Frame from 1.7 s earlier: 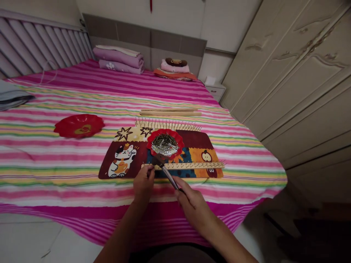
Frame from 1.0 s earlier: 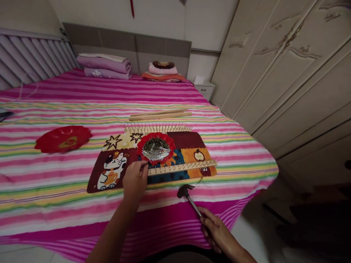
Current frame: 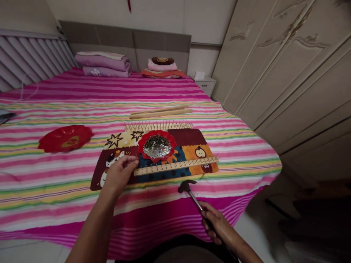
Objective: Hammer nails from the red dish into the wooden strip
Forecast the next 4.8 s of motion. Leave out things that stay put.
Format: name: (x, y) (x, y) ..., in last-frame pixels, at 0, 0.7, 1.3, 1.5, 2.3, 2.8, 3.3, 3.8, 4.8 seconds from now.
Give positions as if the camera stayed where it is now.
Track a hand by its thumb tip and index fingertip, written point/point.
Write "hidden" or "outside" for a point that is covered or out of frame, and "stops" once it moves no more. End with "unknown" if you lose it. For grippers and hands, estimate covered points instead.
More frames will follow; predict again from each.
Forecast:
claw hammer with black grip: (201, 209) (200, 209) (201, 209) (201, 210) (160, 188) (199, 206) (200, 207) (199, 206) (204, 212)
small steel nail: (137, 159) (140, 170) (140, 171) (141, 171) (141, 171) hidden hidden hidden hidden
small steel nail: hidden hidden hidden hidden hidden hidden hidden (151, 148) (134, 179)
left hand: (140, 161)/(138, 160) (140, 171)/(139, 170) (140, 171)/(139, 171) (141, 172)/(140, 172) (141, 175)/(142, 173) (143, 162)/(144, 161) (155, 154)/(156, 156) (153, 151)/(152, 151) (132, 181)/(132, 175)
right hand: (202, 210)/(196, 201) (201, 210)/(196, 202) (202, 210)/(196, 202) (200, 211)/(196, 203) (165, 195)/(158, 184) (201, 208)/(196, 201) stops

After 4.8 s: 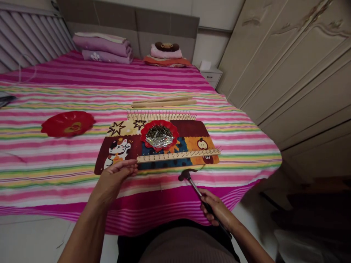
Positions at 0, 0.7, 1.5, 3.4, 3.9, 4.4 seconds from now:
claw hammer with black grip: (202, 199) (202, 198) (164, 174) hidden (205, 209) (210, 211)
small steel nail: (137, 165) (136, 158) (139, 159) hidden hidden hidden
left hand: (135, 166)/(135, 161) (136, 158)/(134, 157) (138, 162)/(140, 161) (164, 190)/(163, 184) (159, 196)/(165, 189) (162, 190)/(163, 195)
right hand: (201, 196)/(196, 189) (201, 195)/(197, 190) (172, 182)/(165, 171) unknown

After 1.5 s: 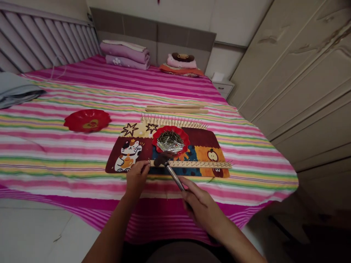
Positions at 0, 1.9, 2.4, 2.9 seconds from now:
claw hammer with black grip: (178, 183) hidden (212, 225) (221, 229)
left hand: (148, 165)/(150, 164) (169, 198)/(168, 191) (163, 204)/(169, 197) (167, 198)/(168, 203)

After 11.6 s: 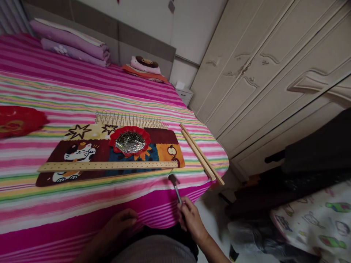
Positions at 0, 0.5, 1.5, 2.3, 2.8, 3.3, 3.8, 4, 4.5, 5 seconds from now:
claw hammer with black grip: (179, 200) (186, 190) (184, 189) (185, 187) (184, 188) (184, 188) (184, 188) (184, 188) (186, 178) (187, 175)
small steel nail: hidden hidden (157, 158) (168, 154) (165, 154) (164, 156) (168, 156) stops
left hand: (138, 219)/(136, 219) (138, 223)/(137, 222) (158, 159)/(154, 159) (170, 153)/(166, 154) (164, 154)/(166, 154) (163, 154)/(164, 156) (170, 155)/(167, 156) stops
right hand: (179, 202)/(180, 207) (183, 180)/(182, 186) (183, 178)/(180, 182) (185, 179)/(180, 182) (185, 180)/(180, 183) (185, 180)/(180, 183) (185, 180)/(180, 183) (184, 180)/(180, 183) (185, 174)/(182, 174) (186, 169)/(182, 167)

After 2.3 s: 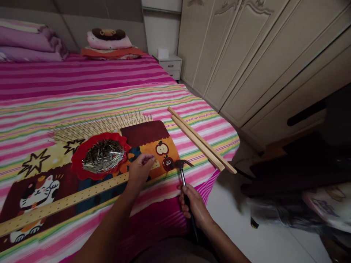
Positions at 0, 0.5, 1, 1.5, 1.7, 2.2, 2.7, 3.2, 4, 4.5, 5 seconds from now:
claw hammer with black grip: (186, 193) (186, 194) (186, 193) (186, 194) (186, 194) (184, 186) (184, 182) (184, 184) (176, 177) (188, 186) (191, 201)
left hand: (156, 158)/(153, 158) (150, 160)/(154, 157) (150, 160)/(152, 161) (157, 159)/(155, 160) (156, 159)/(155, 160) (156, 160)/(157, 162) (156, 160)/(157, 162) (154, 160)/(156, 160) (156, 161)/(158, 162) (156, 162)/(158, 161) (113, 155)/(118, 153)
right hand: (183, 186)/(179, 188) (184, 185)/(180, 188) (184, 185)/(180, 188) (184, 185)/(180, 188) (183, 185)/(180, 188) (180, 184)/(176, 183) (180, 177)/(176, 172) (181, 179)/(176, 172) (174, 174)/(168, 169) (183, 184)/(179, 178) (189, 201)/(188, 201)

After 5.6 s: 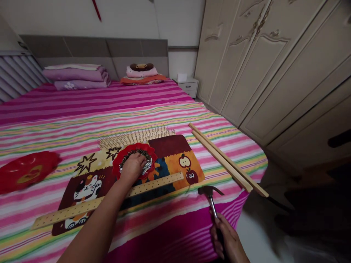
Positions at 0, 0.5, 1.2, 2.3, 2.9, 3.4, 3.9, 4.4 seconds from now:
claw hammer with black grip: (216, 219) (216, 218) (217, 221) (196, 192) (210, 226) stops
small steel nail: hidden (145, 164) (174, 172) (176, 174) hidden hidden hidden hidden
small steel nail: hidden hidden hidden hidden hidden hidden (146, 165) (163, 170)
left hand: (145, 160)/(146, 163) (146, 165)/(145, 166) (176, 172)/(173, 172) (175, 174)/(176, 175) (144, 165)/(146, 163) (142, 167)/(143, 171) (146, 168)/(147, 167) (160, 175)/(161, 168)
right hand: (216, 216)/(212, 217) (216, 215)/(210, 214) (216, 214)/(211, 214) (196, 192)/(188, 184) (210, 226)/(203, 218) (208, 222)/(202, 217) stops

